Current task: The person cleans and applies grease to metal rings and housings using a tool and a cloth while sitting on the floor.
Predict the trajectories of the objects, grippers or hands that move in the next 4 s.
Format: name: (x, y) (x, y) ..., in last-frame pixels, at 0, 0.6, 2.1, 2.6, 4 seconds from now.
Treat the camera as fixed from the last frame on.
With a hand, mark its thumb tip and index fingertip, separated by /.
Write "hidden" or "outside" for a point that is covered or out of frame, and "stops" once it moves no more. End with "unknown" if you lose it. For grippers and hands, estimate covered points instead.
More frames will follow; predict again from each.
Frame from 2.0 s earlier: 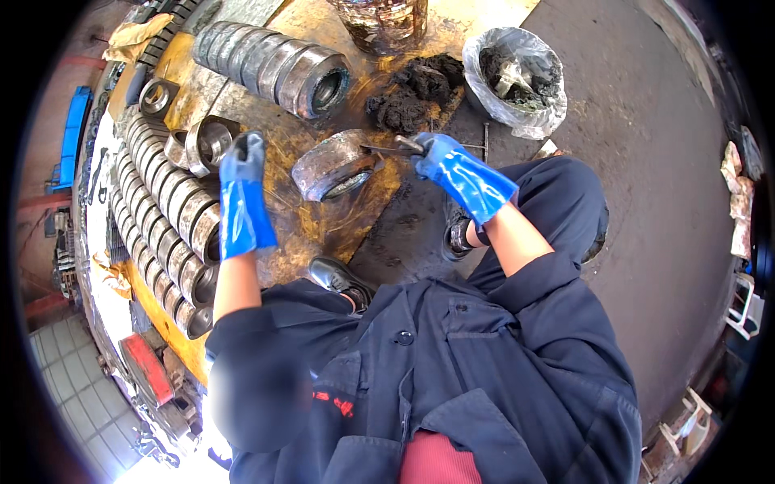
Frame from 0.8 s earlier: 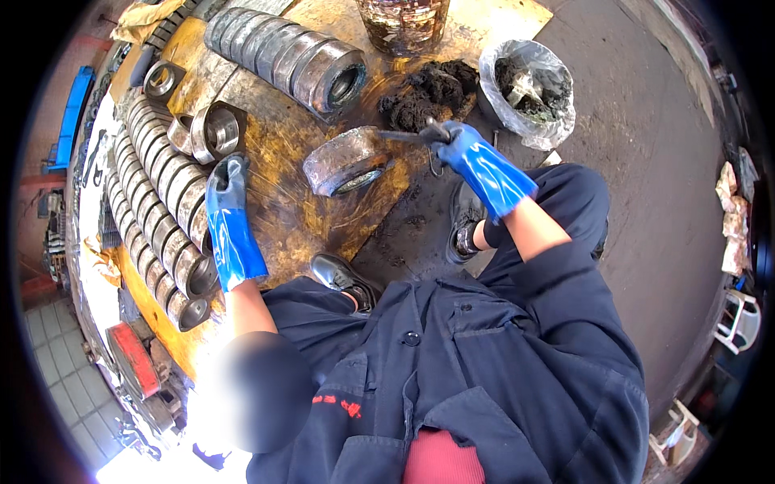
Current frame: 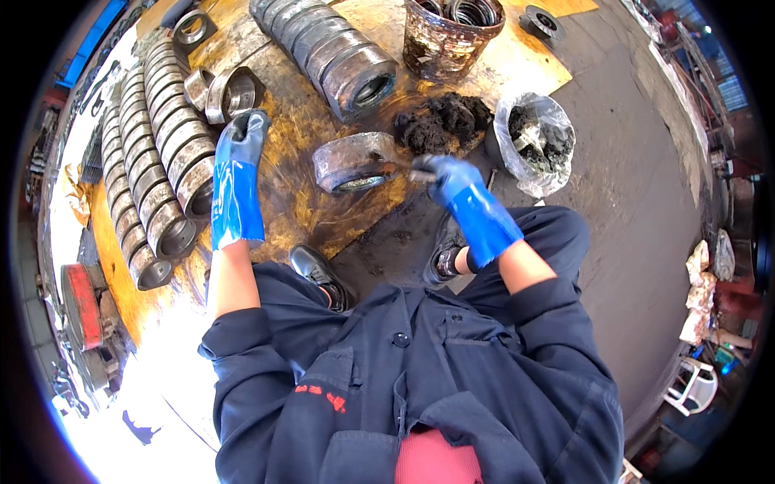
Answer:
flat-bladed scraper with crossbar handle: (403, 167) (397, 146) (390, 181) (392, 187) (378, 178)
left hand: (259, 120)/(261, 119) (254, 114)/(255, 112) (253, 104)/(249, 102) (245, 107)/(242, 105) (244, 95)/(240, 95)
right hand: (427, 179)/(415, 165) (415, 157)/(408, 144) (413, 182)/(392, 165) (411, 184)/(394, 167) (388, 168)/(372, 153)

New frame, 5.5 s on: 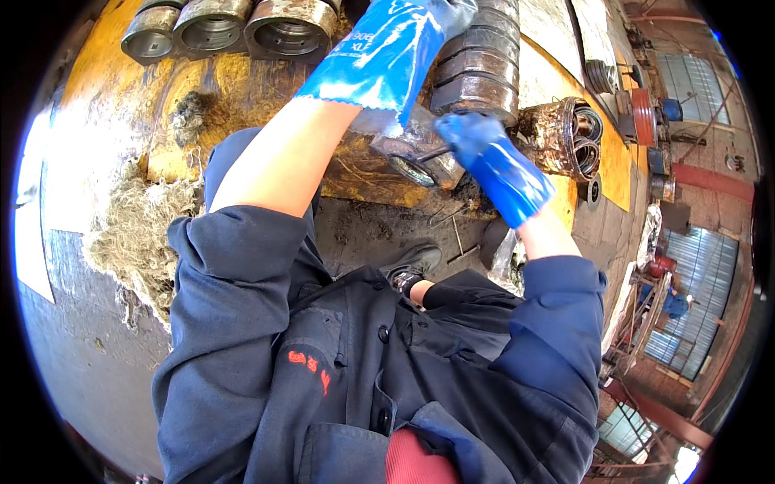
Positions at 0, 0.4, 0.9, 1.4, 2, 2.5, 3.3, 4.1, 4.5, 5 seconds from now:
square metal bearing housing: (415, 154) (415, 154) (415, 154) (415, 154) (422, 151) (416, 150) (425, 159) (387, 145) (382, 141) (382, 141)
flat-bladed scraper with crossbar handle: (434, 154) (573, 244) (489, 279) (502, 305) (481, 139) (463, 141) (462, 174) (435, 168) (498, 100) (424, 45)
left hand: (473, 29)/(461, 26) (450, 39)/(442, 40) (455, 71)/(444, 66) (466, 112)/(454, 107) (446, 175)/(437, 171) (440, 165)/(426, 169) (418, 141)/(404, 141) (374, 111)/(355, 117) (506, 98)/(500, 120) (405, 34)/(408, 52)
right hand: (456, 137)/(442, 128) (577, 259)/(577, 253) (482, 295)/(481, 289) (513, 309)/(509, 311) (493, 150)/(493, 151) (458, 141)/(462, 146) (450, 165)/(442, 181) (427, 180)/(430, 176) (471, 112)/(472, 108) (502, 244)/(497, 255)

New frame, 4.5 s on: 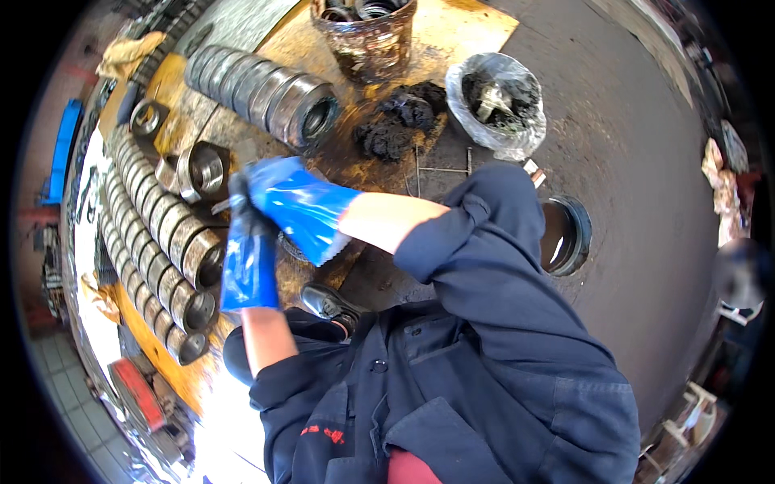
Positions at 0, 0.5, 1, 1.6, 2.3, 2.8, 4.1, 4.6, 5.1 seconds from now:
flat-bladed scraper with crossbar handle: (242, 169) (210, 213) (225, 226) (226, 221) (222, 216) (232, 223) (240, 227) (255, 245) (254, 245)
thin T-handle metal rod: (448, 169) (448, 169) (448, 169) (436, 157) (370, 124) (311, 232) (321, 228) (359, 160) (357, 167)
left hand: (231, 174)/(265, 161) (200, 232)/(213, 229) (212, 245)/(219, 249) (213, 246)/(221, 253) (222, 233)/(224, 237) (230, 240)/(223, 238) (235, 248)/(237, 256) (243, 263)/(243, 264) (240, 265)/(241, 267)
right hand: (252, 196)/(252, 191) (444, 145)/(461, 151) (459, 158)/(469, 162) (462, 158)/(470, 156) (412, 100)/(422, 97) (341, 195)/(349, 186) (344, 212)/(346, 213) (376, 162)/(376, 172) (372, 170)/(372, 182)

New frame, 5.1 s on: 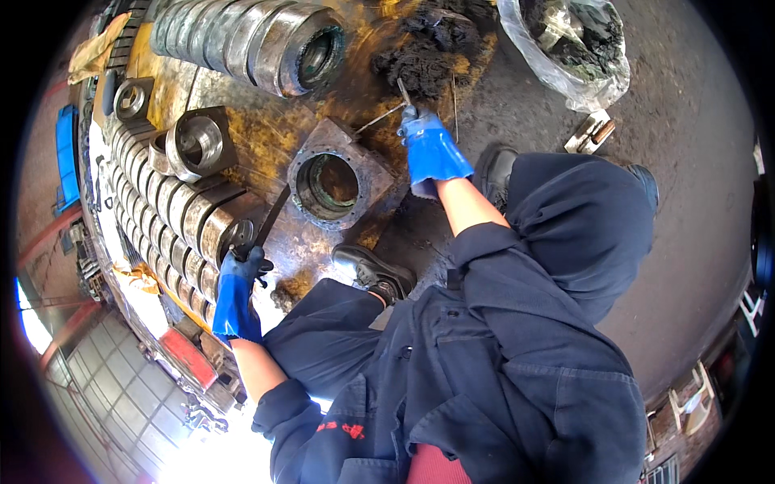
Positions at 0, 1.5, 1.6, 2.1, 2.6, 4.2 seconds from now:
flat-bladed scraper with crossbar handle: (270, 220) (269, 231) (270, 225) (269, 225) (272, 218) (244, 199)
thin T-handle metal rod: (385, 115) (400, 111) (408, 115) (402, 127) (383, 152) (495, 93)
left hand: (259, 249)/(260, 248) (259, 256)/(260, 256) (258, 252)/(259, 252) (258, 250)/(259, 249) (260, 246)/(258, 245) (236, 225)/(251, 216)
right hand: (404, 107)/(406, 119) (423, 106)/(434, 104) (430, 115)/(440, 112) (433, 134)/(436, 133) (406, 151)/(414, 147) (294, 164)/(303, 144)

